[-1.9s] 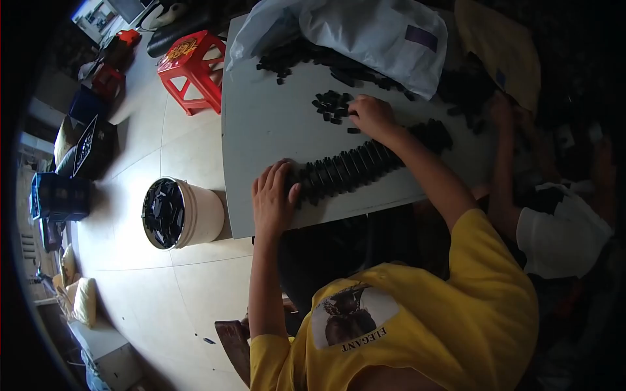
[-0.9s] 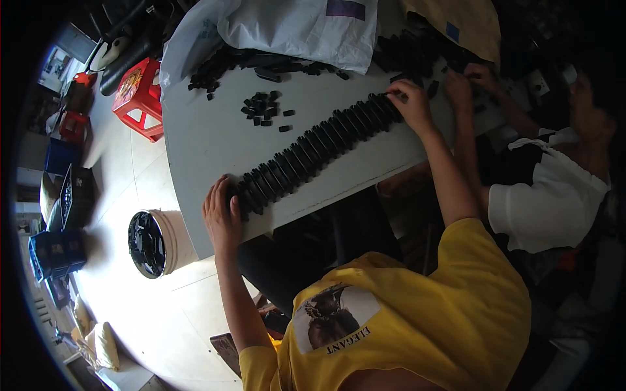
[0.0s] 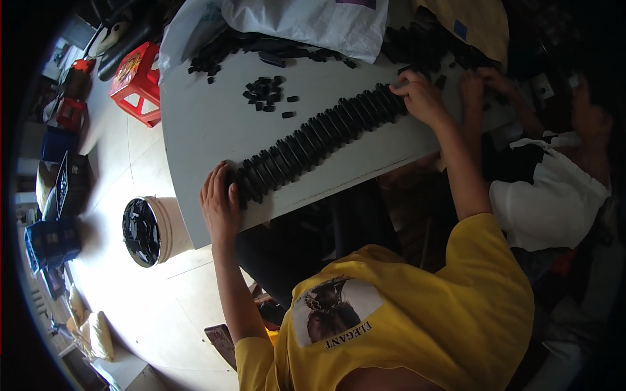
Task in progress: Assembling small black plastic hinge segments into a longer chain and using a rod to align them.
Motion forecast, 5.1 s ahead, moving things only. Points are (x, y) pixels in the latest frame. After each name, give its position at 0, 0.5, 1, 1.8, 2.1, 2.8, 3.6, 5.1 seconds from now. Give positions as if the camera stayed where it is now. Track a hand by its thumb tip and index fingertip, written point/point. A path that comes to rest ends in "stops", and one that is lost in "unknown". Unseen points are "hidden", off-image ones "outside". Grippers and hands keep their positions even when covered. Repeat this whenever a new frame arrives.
small black plastic piece: (289, 114) (288, 110) (275, 144) (276, 144) hidden hidden hidden hidden
small black plastic piece: (292, 99) (292, 99) (292, 99) (292, 99) (292, 99) (274, 142) (283, 135) (273, 145)
left hand: (232, 182)/(223, 164) (238, 178)/(228, 161) (242, 177)/(230, 159) (244, 175)/(232, 158) (243, 175)/(230, 160) (256, 179)/(240, 160) (289, 184)/(273, 160) (282, 190)/(269, 160)
right hand: (407, 95)/(393, 86) (293, 109)/(297, 105) (287, 139)/(286, 135) (290, 144)/(294, 147) (305, 104)/(297, 100) (285, 139)/(278, 135) (297, 129)/(287, 123) (294, 143)/(279, 138)

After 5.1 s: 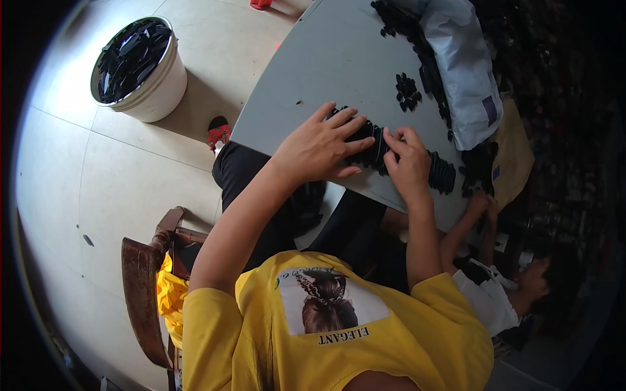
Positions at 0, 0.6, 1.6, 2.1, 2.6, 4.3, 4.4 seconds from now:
small black plastic piece: hidden (398, 103) (377, 128) (370, 128) hidden hidden hidden
left hand: (358, 168)/(374, 139) (343, 161)/(367, 119) (350, 168)/(369, 143) (346, 166)/(363, 141) (349, 157)/(360, 131) (339, 147)/(348, 131) (339, 147)/(347, 132)
right hand: (390, 144)/(385, 130) (398, 105)/(398, 100) (379, 134)/(381, 126) (376, 140)/(370, 130) (407, 103)/(410, 99) (409, 108)/(410, 104) (408, 109)/(410, 106)

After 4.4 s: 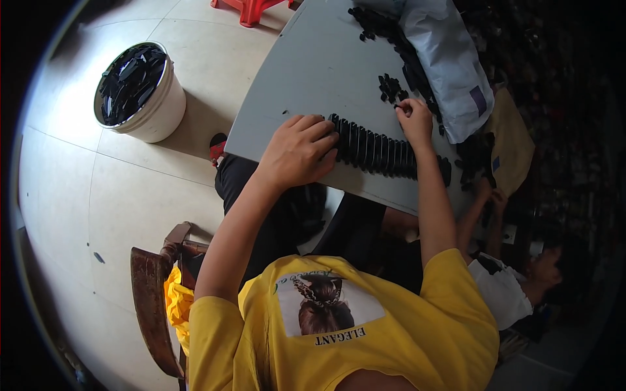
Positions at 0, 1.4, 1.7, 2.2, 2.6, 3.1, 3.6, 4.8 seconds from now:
small black plastic piece: (398, 106) (354, 127) (353, 125) hidden hidden hidden hidden hidden
small black plastic piece: hidden hidden hidden (394, 96) (390, 94) (345, 116) (337, 115) hidden
left hand: (329, 150)/(336, 135) (332, 153)/(340, 138) (331, 151)/(340, 135) (317, 144)/(325, 129) (313, 143)/(322, 130) (320, 150)/(328, 135) (322, 152)/(331, 138) (323, 153)/(326, 142)
right hand: (398, 109)/(400, 106) (357, 140)/(355, 130) (364, 142)/(351, 125) (392, 99)/(395, 100) (388, 95)/(395, 96) (352, 117)/(346, 106) (343, 118)/(340, 110) (373, 100)/(377, 98)

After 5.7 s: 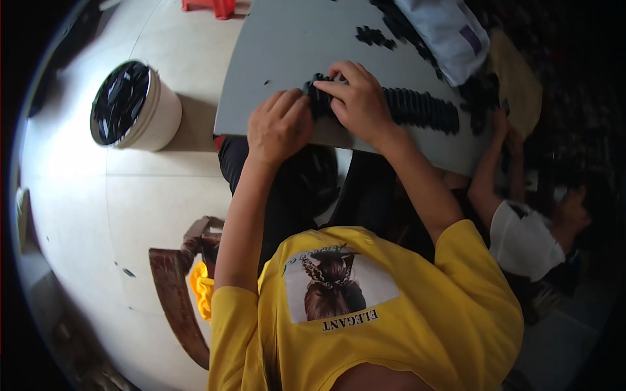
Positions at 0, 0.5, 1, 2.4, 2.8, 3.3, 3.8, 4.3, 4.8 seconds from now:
light gray rod: hidden (388, 246) (378, 245) (329, 58) (326, 75) (331, 77) (357, 71) (364, 62) (394, 56)
left hand: (306, 111)/(310, 100) (296, 106)/(306, 71) (289, 105)/(301, 70) (291, 141)/(306, 117) (293, 138)/(304, 114) (309, 124)/(317, 102) (305, 123)/(316, 101) (313, 130)/(326, 108) (312, 128)/(327, 108)
right hand: (335, 91)/(320, 83) (371, 264)/(370, 261) (368, 261)/(365, 254) (341, 141)/(341, 98) (346, 141)/(344, 102) (347, 146)/(349, 104) (360, 145)/(368, 102) (366, 138)/(378, 96) (381, 132)/(401, 90)

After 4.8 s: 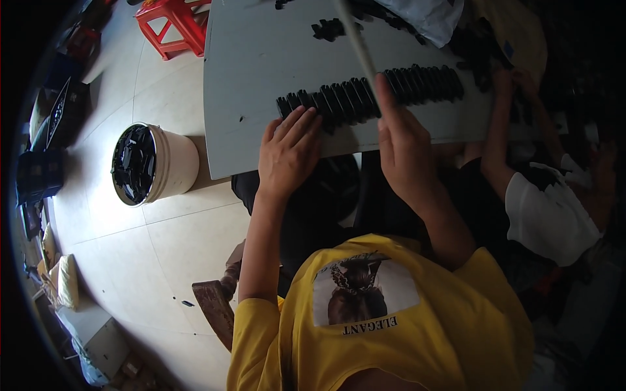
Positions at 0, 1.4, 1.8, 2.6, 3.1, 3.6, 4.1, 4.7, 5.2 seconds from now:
light gray rod: (359, 44) (399, 45) (407, 45) (381, 69) (383, 64) (413, 47) (424, 46) (422, 51) (420, 55)
left hand: (313, 140)/(320, 117) (308, 139)/(315, 117) (305, 139)/(313, 117) (302, 137)/(311, 117) stops
right hand: (377, 125)/(378, 77) (401, 120)/(407, 76) (408, 115)/(417, 73) (403, 120)/(399, 86) (408, 116)/(405, 79) (427, 104)/(432, 67) (431, 101)/(436, 64) (437, 99)/(440, 67) (438, 102)/(434, 71)

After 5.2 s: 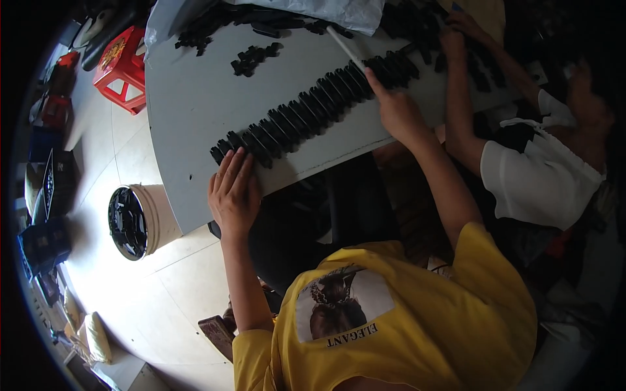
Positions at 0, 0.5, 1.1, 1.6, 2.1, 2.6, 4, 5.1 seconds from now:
light gray rod: (350, 52) (361, 55) (390, 45) (402, 32) (387, 52) (394, 31) (384, 69) hidden
right hand: (383, 94)/(370, 63) (392, 95)/(380, 65) (405, 85)/(399, 52) (419, 86)/(410, 52) (418, 94)/(408, 66) (403, 63)/(404, 55) (411, 96)/(410, 82) (365, 114)/(373, 82)

